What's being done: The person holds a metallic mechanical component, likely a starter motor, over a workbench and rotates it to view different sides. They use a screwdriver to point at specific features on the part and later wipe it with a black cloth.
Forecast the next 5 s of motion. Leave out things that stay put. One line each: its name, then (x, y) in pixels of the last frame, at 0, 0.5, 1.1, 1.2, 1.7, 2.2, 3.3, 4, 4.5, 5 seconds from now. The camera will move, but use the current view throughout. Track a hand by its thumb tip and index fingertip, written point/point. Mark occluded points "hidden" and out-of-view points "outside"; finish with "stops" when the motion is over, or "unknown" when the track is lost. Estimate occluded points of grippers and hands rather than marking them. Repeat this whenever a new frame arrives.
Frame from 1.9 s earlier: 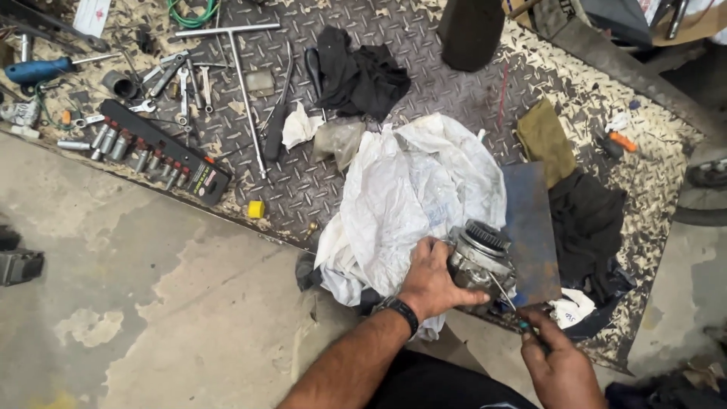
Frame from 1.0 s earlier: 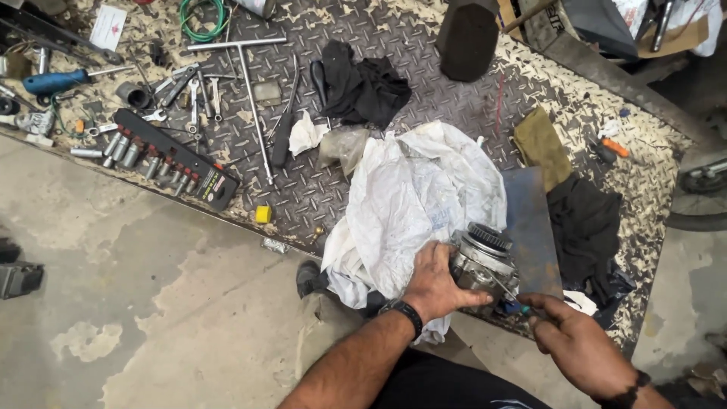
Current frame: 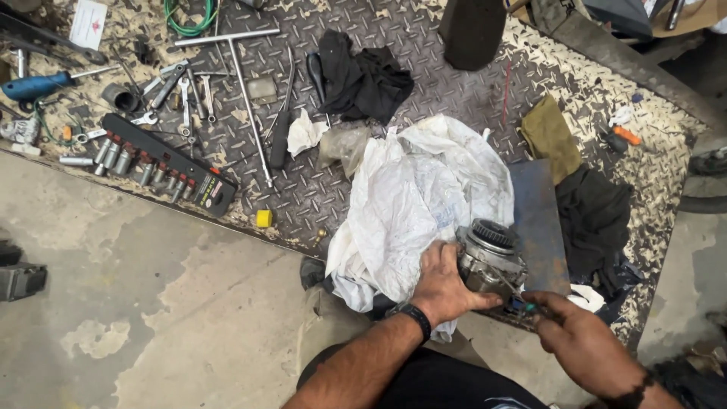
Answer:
metal mechanical component with gear: (491, 260) (496, 256) (494, 256) (494, 254) (487, 266) (452, 284) (441, 279) (440, 283) (439, 275) (431, 270)
green-handled screwdriver: (521, 301) (577, 280) (536, 243) stops
left hand: (500, 302)/(459, 248) (505, 289)/(451, 235) (534, 291)/(476, 237) (546, 281)/(478, 227) (519, 287)/(476, 242) (437, 293)/(442, 241) (412, 265)/(413, 261) (407, 274)/(405, 265) (400, 262)/(393, 254) (409, 252)/(407, 240)
right hand: (537, 317)/(523, 299) (572, 306)/(582, 279) (524, 273)/(511, 257) (525, 271)/(510, 257) (513, 292)/(504, 270) (493, 274)/(467, 239) (475, 237)/(453, 232) (474, 255)/(459, 242) (501, 272)/(461, 256) (466, 291)/(457, 258)

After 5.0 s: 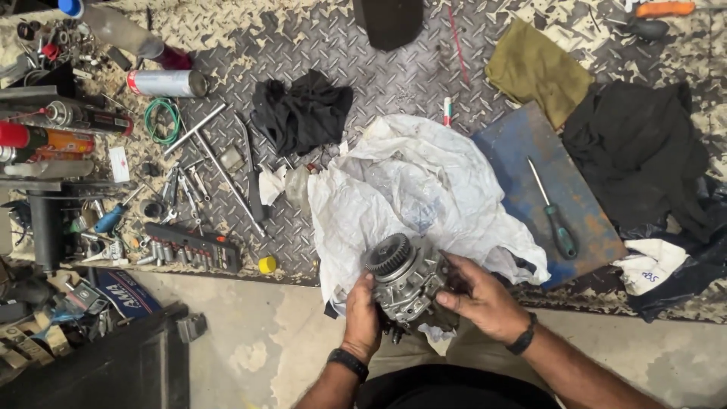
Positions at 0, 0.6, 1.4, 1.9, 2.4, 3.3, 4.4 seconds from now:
metal mechanical component with gear: (406, 281) (409, 278) (415, 262) (432, 245) (434, 247) (423, 255) (420, 259)
left hand: (367, 273)/(380, 254) (378, 240)/(395, 249) (385, 225)/(400, 226) (440, 262)/(395, 212) (451, 298)/(398, 210) (423, 307)/(398, 219) (400, 307)/(382, 255)
right hand: (440, 297)/(447, 254) (439, 320)/(444, 268) (452, 315)/(450, 284) (463, 298)/(453, 274) (454, 297)/(459, 249) (472, 315)/(476, 285) unknown

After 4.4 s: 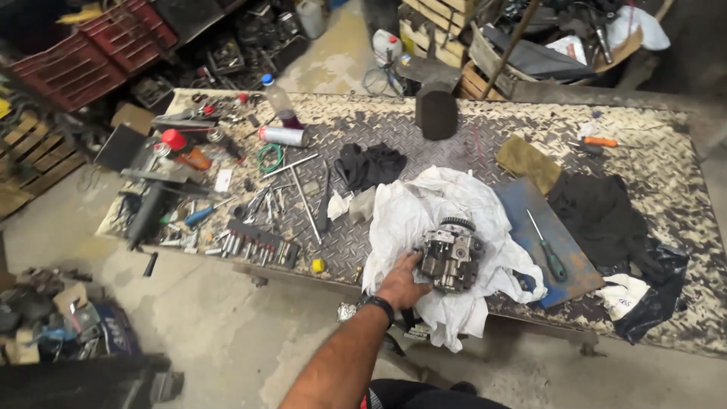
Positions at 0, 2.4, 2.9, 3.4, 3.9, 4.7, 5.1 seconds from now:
metal mechanical component with gear: (451, 256) (450, 251) (445, 246) (451, 239) (448, 245) (448, 250) (448, 251)
left hand: (432, 292)/(420, 255) (428, 248)/(446, 223) (434, 248)/(450, 225) (429, 242)/(450, 223) (411, 249)/(416, 229) (425, 239)/(430, 230) (420, 236)/(427, 229)

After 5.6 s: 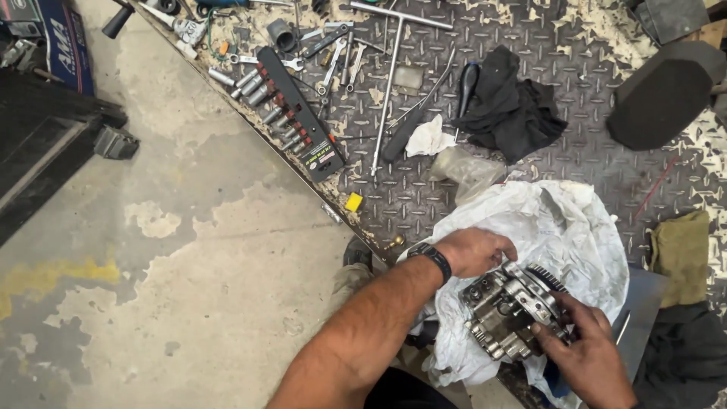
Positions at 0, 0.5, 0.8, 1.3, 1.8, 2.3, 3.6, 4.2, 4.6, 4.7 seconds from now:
metal mechanical component with gear: (515, 310) (514, 312) (539, 325) (557, 352) (560, 353) (560, 354) (546, 350) (535, 342) stops
left hand: (495, 265)/(515, 262) (471, 287)/(474, 296) (483, 310)/(491, 296) (510, 351)/(518, 326) (515, 358)/(523, 333) (516, 358)/(521, 332) (520, 326)/(523, 315) (537, 290)/(524, 314) (520, 297)/(518, 300) (521, 297)/(522, 297)
right hand: (539, 331)/(553, 297) (513, 325)/(552, 299) (554, 338)/(581, 309) (580, 381)/(599, 341) (581, 384)/(596, 343) (579, 384)/(596, 342) (557, 374)/(578, 331) (521, 368)/(556, 323) (575, 385)/(574, 362) (558, 373)/(566, 346)

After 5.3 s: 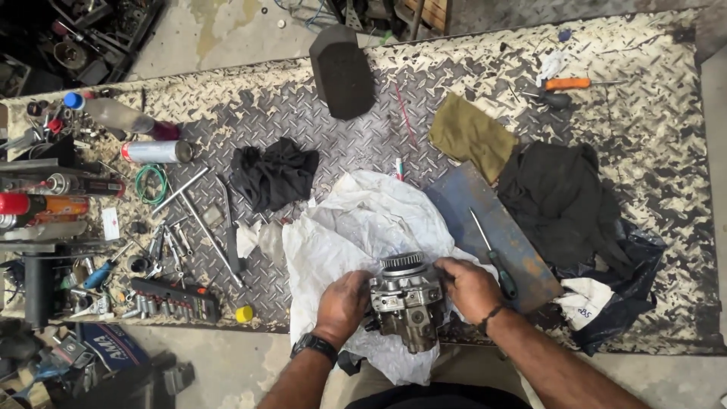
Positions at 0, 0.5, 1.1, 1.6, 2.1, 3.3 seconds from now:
metal mechanical component with gear: (407, 300) (407, 299) (411, 300) (418, 300) (392, 313) (389, 304)
left hand: (363, 286)/(371, 277) (366, 286)/(370, 277) (401, 295)/(395, 284) (410, 334)/(399, 316) (396, 358)/(368, 305) (365, 320)/(361, 290)
right hand: (447, 281)/(436, 263) (447, 282)/(436, 263) (446, 286)/(436, 268) (459, 299)/(450, 282) (439, 297)/(425, 285) (437, 285)/(417, 271)

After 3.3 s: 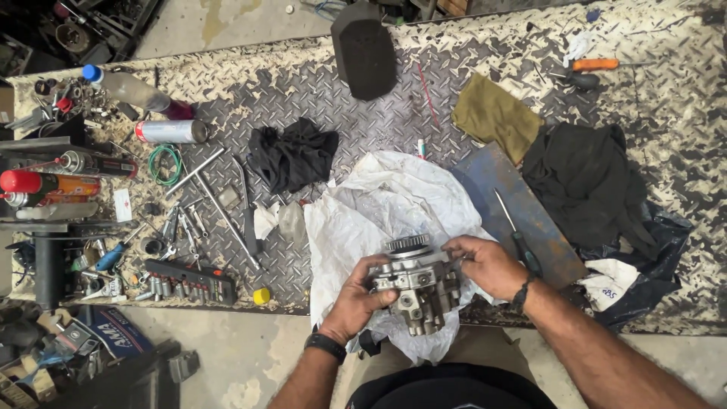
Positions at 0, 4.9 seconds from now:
metal mechanical component with gear: (416, 282) (452, 325)
large black cloth: (585, 185) (582, 265)
left hand: (395, 296)/(390, 267) outside/(700, 380)
right hand: (463, 264)/(442, 251) outside/(703, 276)

